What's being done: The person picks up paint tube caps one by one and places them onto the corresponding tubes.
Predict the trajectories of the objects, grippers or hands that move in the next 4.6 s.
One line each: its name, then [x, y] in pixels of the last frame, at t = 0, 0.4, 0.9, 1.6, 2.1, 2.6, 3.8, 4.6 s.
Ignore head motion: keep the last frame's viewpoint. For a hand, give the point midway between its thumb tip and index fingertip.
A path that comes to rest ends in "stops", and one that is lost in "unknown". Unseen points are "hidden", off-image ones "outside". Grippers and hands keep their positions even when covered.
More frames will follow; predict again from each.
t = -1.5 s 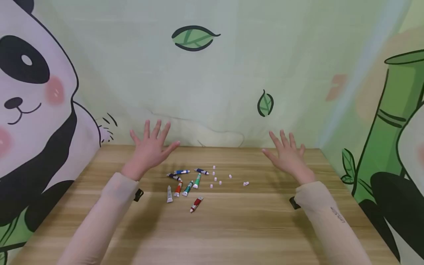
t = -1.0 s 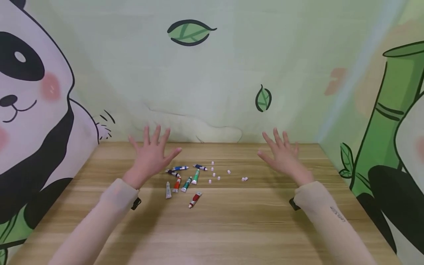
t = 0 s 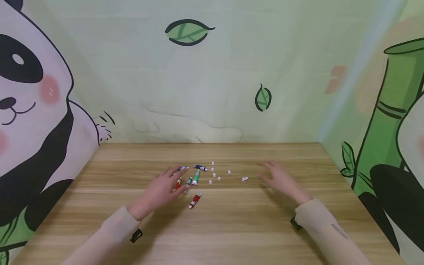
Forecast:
red paint tube: [195, 200] [195, 200] [195, 200] [197, 203] [195, 201] [195, 201] [188, 164] [184, 141]
small white cap: [243, 180] [243, 180] [243, 180] [243, 180] [243, 180] [243, 180] [244, 152] [247, 134]
left hand: [187, 174] [194, 182] [196, 192] [196, 197] [195, 197] [194, 196] [189, 164] [184, 142]
right hand: [252, 166] [251, 171] [247, 173] [239, 174] [239, 177] [238, 176] [240, 151] [242, 135]

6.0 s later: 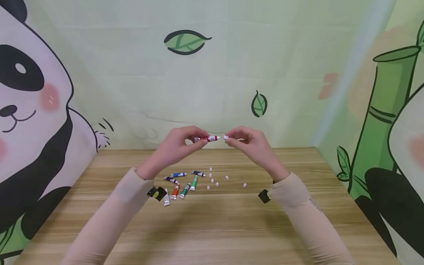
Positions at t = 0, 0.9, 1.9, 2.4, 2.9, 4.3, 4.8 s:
red paint tube: [208, 138] [210, 142] [214, 143] [216, 143] [213, 143] [215, 145] [216, 146]
left hand: [206, 141] [209, 143] [214, 144] [215, 143] [213, 143] [215, 146] [216, 147]

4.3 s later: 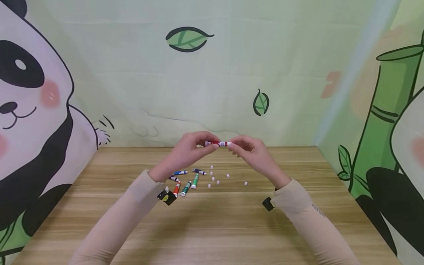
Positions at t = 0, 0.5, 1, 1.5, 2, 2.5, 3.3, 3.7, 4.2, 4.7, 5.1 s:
red paint tube: [217, 144] [218, 144] [222, 146] [223, 155] [224, 175] [223, 192] [222, 205] stops
small white cap: [229, 144] [230, 144] [233, 147] [234, 155] [235, 175] [233, 192] [230, 204] stops
left hand: [217, 145] [218, 145] [217, 147] [215, 154] [216, 172] [215, 188] [214, 199] stops
right hand: [225, 145] [225, 145] [228, 147] [230, 154] [231, 173] [229, 188] [228, 199] stops

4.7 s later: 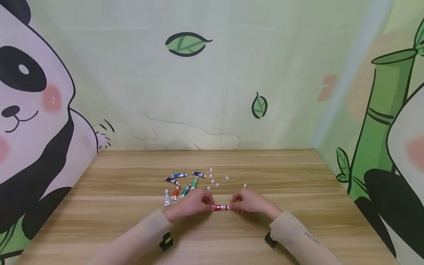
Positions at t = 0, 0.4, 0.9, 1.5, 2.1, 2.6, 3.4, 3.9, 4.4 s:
left hand: [212, 201] [210, 200] [196, 191] [175, 185] [170, 189] [171, 191] [165, 196] stops
right hand: [227, 202] [228, 201] [235, 198] [244, 195] [252, 192] [253, 186] [243, 179] [240, 181] [239, 182]

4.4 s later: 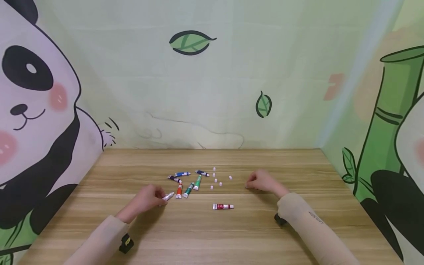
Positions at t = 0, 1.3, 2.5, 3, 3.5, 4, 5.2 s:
white paint tube: [167, 197] [169, 195] [176, 157] [194, 149] [208, 159] [214, 167] [219, 169]
small white cap: [246, 186] hidden [253, 153] [244, 151] [236, 160] [231, 166] [232, 169]
left hand: [167, 196] [169, 192] [177, 157] [193, 151] [206, 159] [212, 166] [216, 169]
right hand: [242, 182] [244, 180] [247, 151] [240, 151] [233, 159] [228, 165] [228, 167]

